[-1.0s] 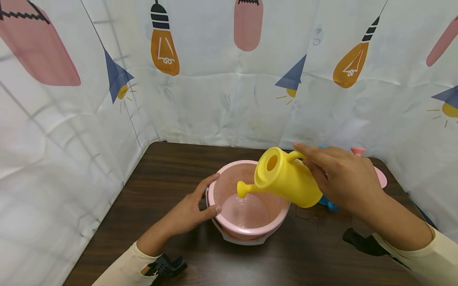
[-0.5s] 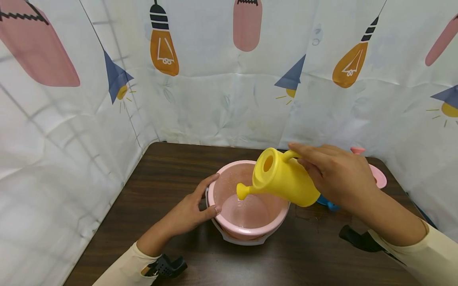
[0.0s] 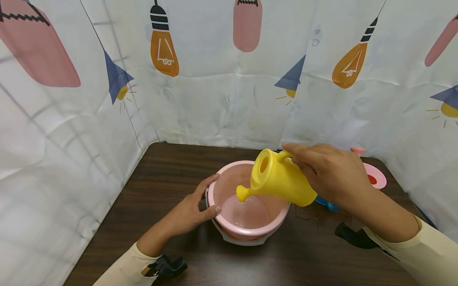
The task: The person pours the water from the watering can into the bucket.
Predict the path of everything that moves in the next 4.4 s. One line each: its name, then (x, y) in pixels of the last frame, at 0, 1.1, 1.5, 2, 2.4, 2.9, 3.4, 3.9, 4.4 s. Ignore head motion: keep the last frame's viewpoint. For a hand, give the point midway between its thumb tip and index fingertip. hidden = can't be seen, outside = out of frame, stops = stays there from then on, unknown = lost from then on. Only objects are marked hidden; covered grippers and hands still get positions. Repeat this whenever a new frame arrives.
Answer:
yellow watering can: (284, 178) (278, 181) (277, 181) (276, 182) (276, 182) (283, 180) (295, 179) (301, 180) (309, 183)
right hand: (284, 155) (270, 158) (268, 159) (265, 161) (267, 161) (281, 160) (310, 161) (324, 168) (338, 179)

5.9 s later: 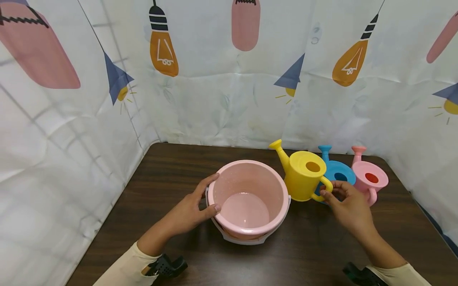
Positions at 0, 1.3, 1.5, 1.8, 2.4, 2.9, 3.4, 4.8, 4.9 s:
right hand: (319, 189) (308, 196) (307, 197) (306, 198) (317, 197) (340, 197) (340, 202) (342, 198) (346, 197)

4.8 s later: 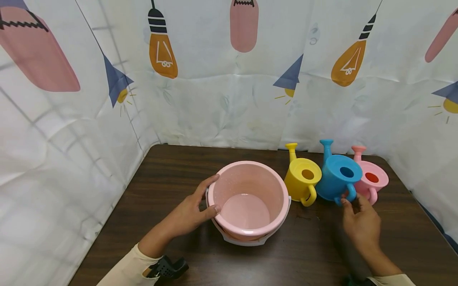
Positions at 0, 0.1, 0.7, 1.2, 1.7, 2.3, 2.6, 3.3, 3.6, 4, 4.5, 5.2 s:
blue watering can: (339, 177) (341, 176) (355, 165) (355, 163) (344, 168) (330, 174) (324, 177) (313, 185) (310, 185) (307, 184) (303, 182) (300, 180)
right hand: (343, 198) (346, 197) (375, 184) (387, 176) (384, 176) (363, 178) (357, 181) (347, 183) (343, 183) (338, 178) (333, 174) (326, 169)

